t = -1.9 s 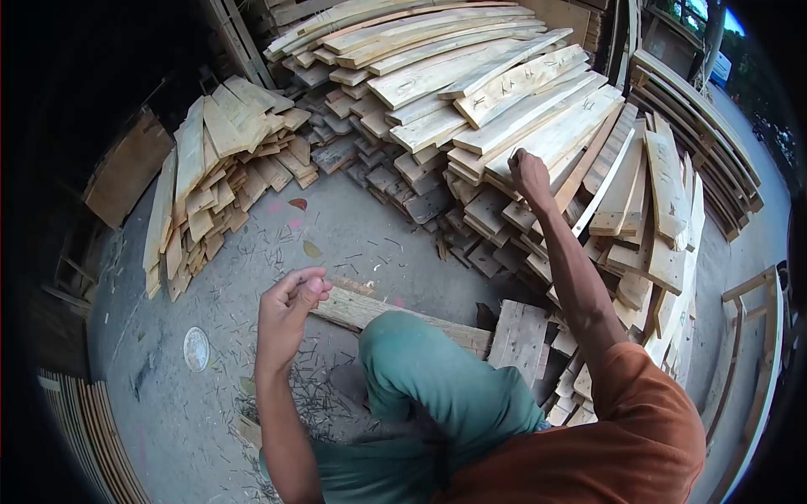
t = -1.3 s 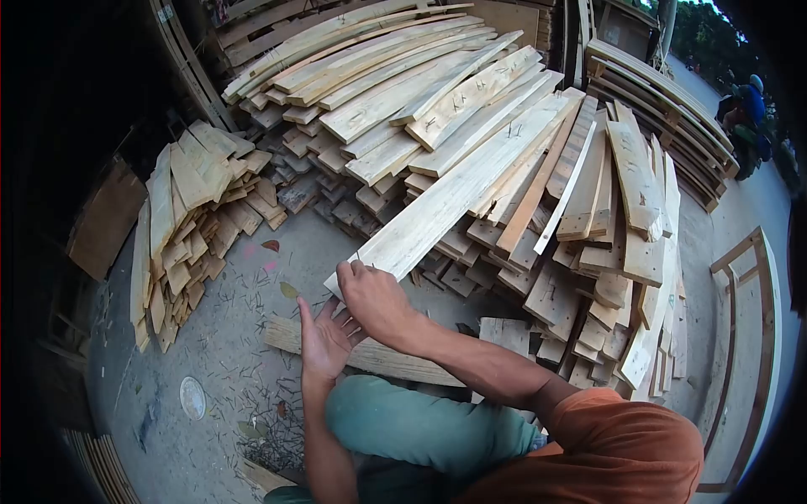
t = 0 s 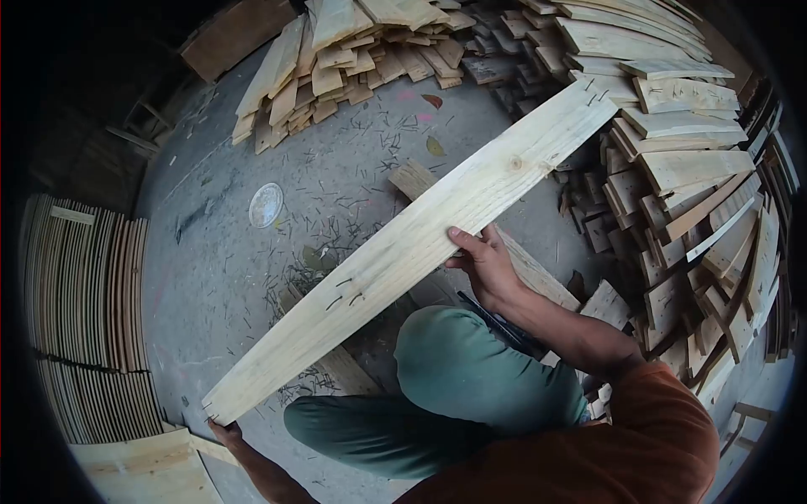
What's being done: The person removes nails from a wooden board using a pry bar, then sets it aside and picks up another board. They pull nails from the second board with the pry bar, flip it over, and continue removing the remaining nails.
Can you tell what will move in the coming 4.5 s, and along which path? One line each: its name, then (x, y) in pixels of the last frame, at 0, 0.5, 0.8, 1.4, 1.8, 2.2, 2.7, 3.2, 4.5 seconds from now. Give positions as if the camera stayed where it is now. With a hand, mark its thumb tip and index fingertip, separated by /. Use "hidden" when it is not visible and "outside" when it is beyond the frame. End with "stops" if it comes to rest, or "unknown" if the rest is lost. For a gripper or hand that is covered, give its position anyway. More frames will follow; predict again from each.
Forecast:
long pale wooden board with nails: (378, 271) (373, 307) (354, 316) (375, 268) (379, 277) (368, 290) (362, 297) stops
dark metal pry bar: (494, 323) (494, 323) (494, 323) (494, 323) (496, 325) (505, 292) (428, 266) (395, 245) (390, 272)
left hand: (206, 413)/(210, 403) (241, 401)/(225, 402) (348, 357)/(321, 319) (367, 309)/(345, 271) (380, 314)/(351, 281) (382, 313)/(343, 287) stops
right hand: (453, 229)/(458, 215) (490, 316)/(502, 304) (497, 343)/(503, 330) (497, 319)/(502, 309) (500, 335)/(501, 313) (476, 310)/(484, 313) (387, 281)/(405, 282) (353, 248)/(373, 258) (343, 286)/(364, 294)

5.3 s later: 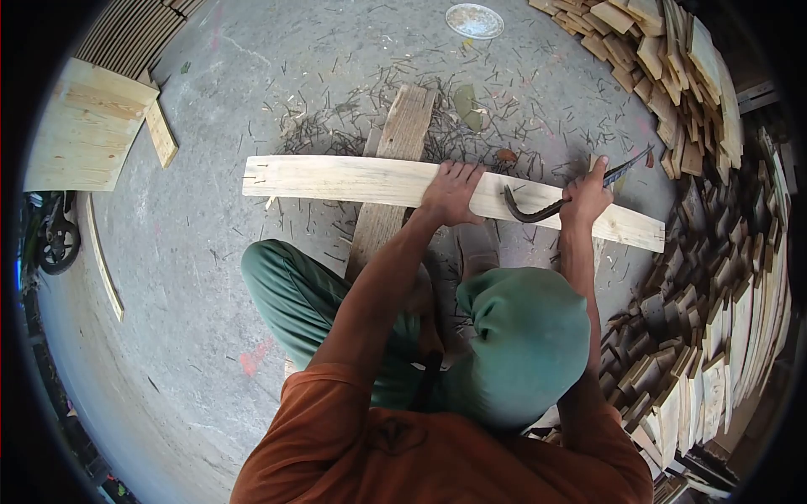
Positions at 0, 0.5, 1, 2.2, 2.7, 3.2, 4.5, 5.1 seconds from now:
long pale wooden board with nails: (487, 194) (494, 195) (493, 193) (495, 194) (492, 192) (491, 191) (499, 194) (465, 208)
dark metal pry bar: (570, 199) (577, 235) (573, 219) (539, 242) (560, 250) (539, 235) (542, 229) (640, 292)
left hand: (481, 220)/(481, 166) (480, 218)/(483, 166) (480, 216)/(487, 165) (478, 223)/(484, 170) (480, 217)/(485, 164) (482, 206)/(485, 152) (482, 220)/(485, 165) (404, 218)/(428, 159)
right hand: (604, 156)/(590, 178) (583, 207)/(570, 228) (570, 199)/(564, 217) (530, 270)/(542, 271) (530, 238)/(543, 237) (556, 223)/(562, 227) (530, 250)/(539, 256) (633, 296)/(627, 309)

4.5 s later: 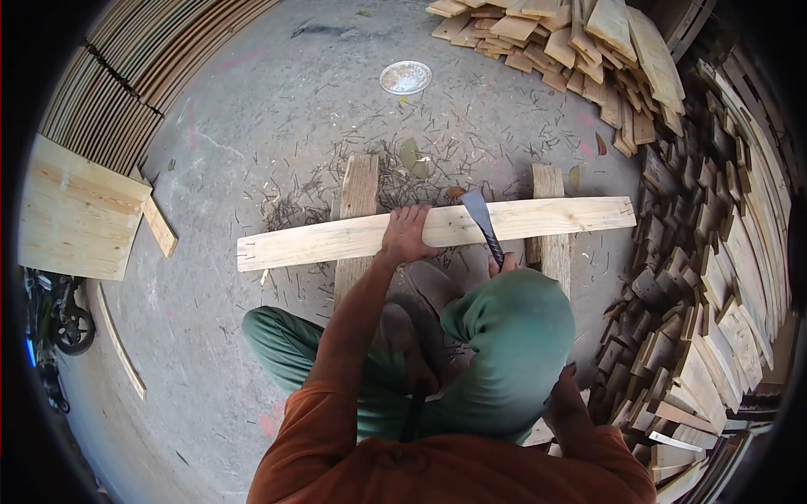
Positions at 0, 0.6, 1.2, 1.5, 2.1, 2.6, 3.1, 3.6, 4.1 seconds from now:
long pale wooden board with nails: (446, 227) (417, 247) (435, 245) (434, 243) (431, 246) (431, 244) (416, 244) hidden (407, 154)
dark metal pry bar: (494, 247) (606, 271) (595, 284) (590, 281) (599, 285) (606, 279) (614, 289) (618, 323) (599, 297)
left hand: (437, 254)/(428, 205) (367, 268)/(373, 214) (480, 269)/(489, 223) (481, 268)/(490, 224) (479, 268)/(490, 223) (477, 268)/(489, 224) (455, 273)/(468, 221) unknown
right hand: (488, 269)/(501, 271) (600, 278)/(601, 293) (591, 293)/(598, 302) (586, 290)/(593, 300) (592, 301)/(597, 311) (613, 286)/(611, 297) (608, 293)/(605, 306) (615, 321)/(607, 330) (596, 304)/(597, 314)

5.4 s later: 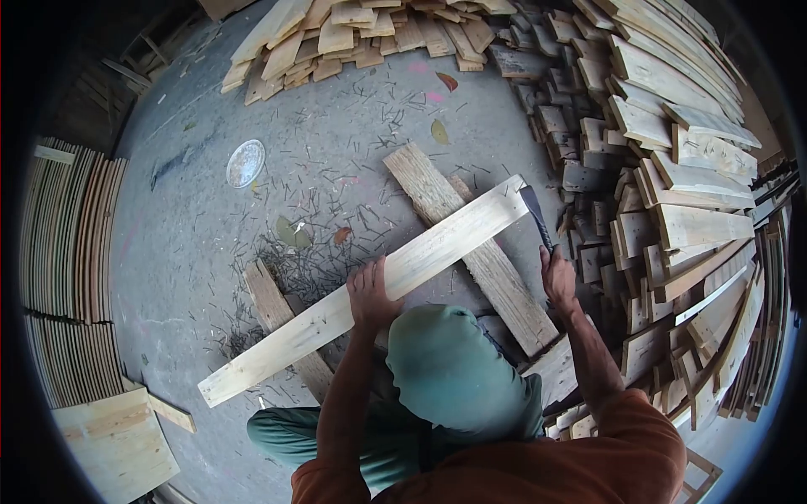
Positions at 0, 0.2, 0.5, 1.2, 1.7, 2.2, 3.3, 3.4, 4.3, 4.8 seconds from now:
long pale wooden board with nails: (343, 306) (343, 309) (340, 311) (339, 313) (331, 317) (349, 347) stops
dark metal pry bar: (546, 239) (570, 203) (554, 213) (544, 230) (569, 224) (580, 222) (548, 187) (541, 186) (546, 227) (549, 215)
left hand: (398, 293)/(381, 254) (398, 295)/(381, 258) (396, 297)/(380, 260) (400, 298)/(378, 262) (383, 303)/(354, 264) (404, 338)/(403, 314) (399, 326)/(377, 287) stops
right hand: (539, 247)/(550, 256) (560, 208)/(565, 220) (543, 225)/(554, 233) (542, 237)/(555, 247) (560, 226)/(561, 240) (590, 188)/(582, 217) (557, 153)/(554, 180) (561, 135)/(560, 163) (572, 178)/(573, 208) (576, 163)/(578, 194)

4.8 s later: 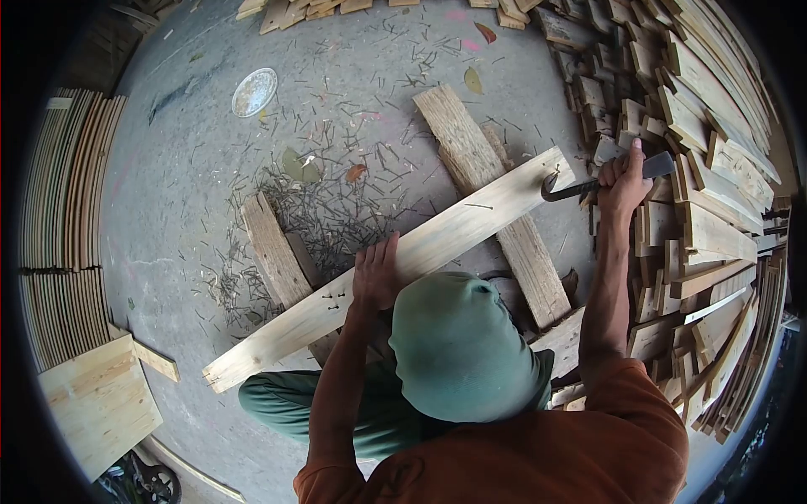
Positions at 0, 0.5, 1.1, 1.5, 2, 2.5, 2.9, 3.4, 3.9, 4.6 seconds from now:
long pale wooden board with nails: (351, 292) (343, 288) (341, 290) (341, 289) (349, 281) (347, 282) (342, 292) (334, 297) (350, 267) (341, 273)
dark metal pry bar: (598, 184) (528, 177) (491, 171) (440, 176) (575, 163) (567, 125) (450, 180) (446, 205) (375, 234) (350, 237)
left hand: (414, 277)/(393, 232) (409, 267)/(381, 224) (399, 262)/(379, 222) (401, 257)/(380, 220) (470, 193)/(466, 178) (424, 248)/(393, 206) (429, 258)/(398, 210) (329, 338)/(290, 302) (342, 303)/(310, 269) (344, 302)/(310, 264)
right hand: (634, 139)/(631, 170) (506, 158)/(516, 186) (440, 163)/(457, 175) (410, 162)/(441, 177) (587, 115)/(595, 145) (570, 81)/(576, 109) (421, 194)/(442, 199) (446, 160)/(460, 179) (344, 199)/(371, 212) (320, 198)/(340, 214)

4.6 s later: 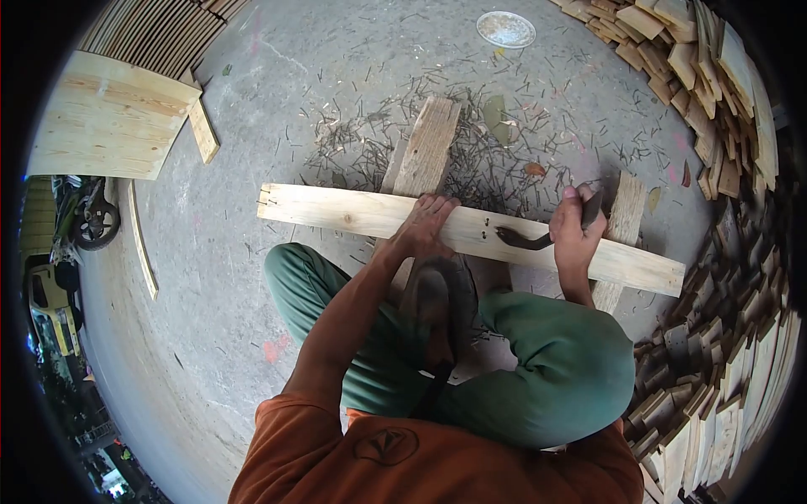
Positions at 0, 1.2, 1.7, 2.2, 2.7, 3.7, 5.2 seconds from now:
dark metal pry bar: (557, 234) (607, 228) (533, 228) (532, 220) (569, 224) (601, 226) (562, 246)
right hand: (569, 187)/(567, 212) (641, 187)/(635, 203) (544, 179)/(550, 203) (546, 174)/(552, 196) (624, 189)/(617, 211) (622, 193)/(614, 211) (620, 220)/(613, 243)

